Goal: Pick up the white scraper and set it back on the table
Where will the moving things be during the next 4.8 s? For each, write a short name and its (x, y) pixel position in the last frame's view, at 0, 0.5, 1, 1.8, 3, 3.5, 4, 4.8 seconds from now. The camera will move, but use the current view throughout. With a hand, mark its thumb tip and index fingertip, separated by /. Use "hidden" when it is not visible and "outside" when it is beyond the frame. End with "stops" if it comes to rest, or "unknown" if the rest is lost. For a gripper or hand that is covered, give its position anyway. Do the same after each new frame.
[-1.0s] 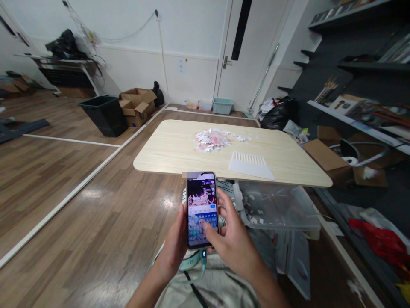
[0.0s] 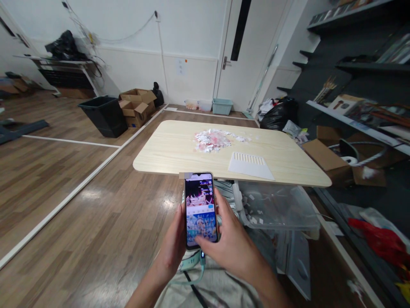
right hand: (192, 230)/(208, 183) (199, 226)/(210, 185) (201, 226)/(210, 186) (201, 212)/(210, 185) (202, 227)/(213, 186) (197, 219)/(209, 184) stops

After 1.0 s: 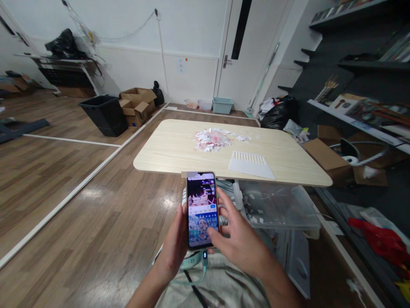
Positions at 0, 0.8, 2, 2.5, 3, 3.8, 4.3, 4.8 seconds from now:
right hand: (201, 226)/(211, 185) (202, 211)/(211, 184) (202, 227)/(214, 186) (197, 219)/(209, 184) stops

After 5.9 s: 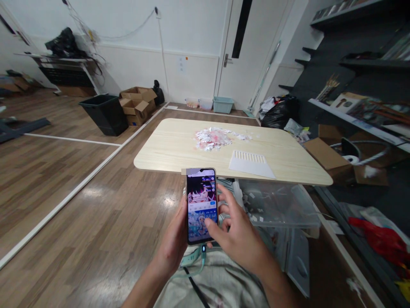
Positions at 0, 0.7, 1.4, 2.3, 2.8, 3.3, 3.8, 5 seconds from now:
right hand: (206, 217)/(212, 183) (197, 210)/(211, 182) (198, 220)/(210, 181) (207, 217)/(211, 185) (212, 202)/(209, 190) (209, 212)/(212, 185) (199, 218)/(210, 183) (204, 223)/(210, 183)

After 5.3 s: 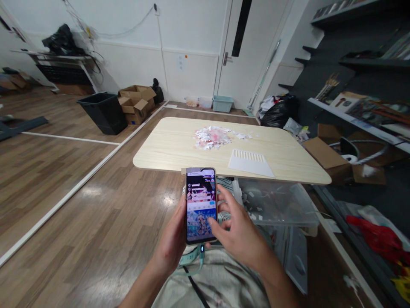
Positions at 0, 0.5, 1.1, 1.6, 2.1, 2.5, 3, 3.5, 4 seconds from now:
right hand: (208, 218)/(212, 184) (194, 212)/(211, 181) (205, 216)/(210, 182) (200, 220)/(210, 179) (194, 210)/(212, 181) (195, 210)/(211, 181) (211, 201)/(210, 184) (220, 196)/(219, 182) (242, 161)/(241, 150)

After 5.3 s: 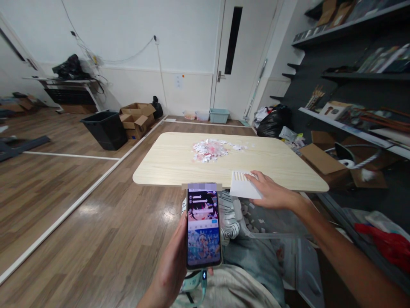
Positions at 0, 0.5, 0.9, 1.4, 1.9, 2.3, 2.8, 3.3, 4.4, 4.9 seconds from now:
white slotted scraper: (247, 185) (252, 181) (258, 163) (267, 163) (276, 161) (255, 165) (244, 158) (251, 183) (261, 216) (263, 217)
left hand: (190, 212)/(206, 207) (190, 215)/(198, 205) (190, 215)/(200, 205) (190, 211)/(203, 206) (193, 211)/(206, 207) (192, 211)/(205, 207) (191, 212)/(200, 205) (190, 212)/(202, 206) (195, 217)/(196, 207) (196, 218)/(198, 207)
right hand: (252, 198)/(243, 174) (261, 180)/(249, 176) (258, 164)/(261, 169) (266, 164)/(272, 158) (273, 162)/(273, 159) (256, 165)/(260, 145) (250, 157)/(245, 155) (236, 139)/(243, 149) (266, 228)/(253, 208) (267, 223)/(257, 204)

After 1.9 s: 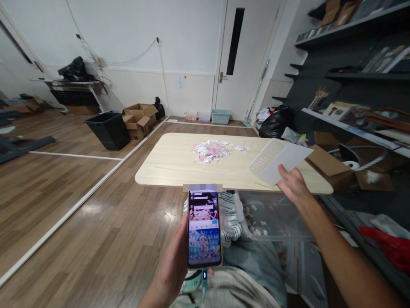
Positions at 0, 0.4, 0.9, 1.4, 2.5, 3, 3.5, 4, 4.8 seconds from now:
white slotted scraper: (278, 162) (257, 166) (246, 159) (253, 184) (263, 218) (265, 218) (250, 189) (235, 158) (238, 169)
left hand: (194, 212)/(208, 208) (193, 212)/(207, 208) (192, 213)/(202, 205) (192, 212)/(203, 207) (197, 218)/(198, 208) (197, 219)/(199, 208) (192, 216)/(199, 210) (190, 215)/(197, 208) (191, 215)/(197, 206)
right hand: (275, 163)/(275, 160) (258, 166)/(262, 146) (252, 158)/(247, 155) (238, 140)/(245, 149) (268, 230)/(255, 209) (269, 225)/(259, 205) unknown

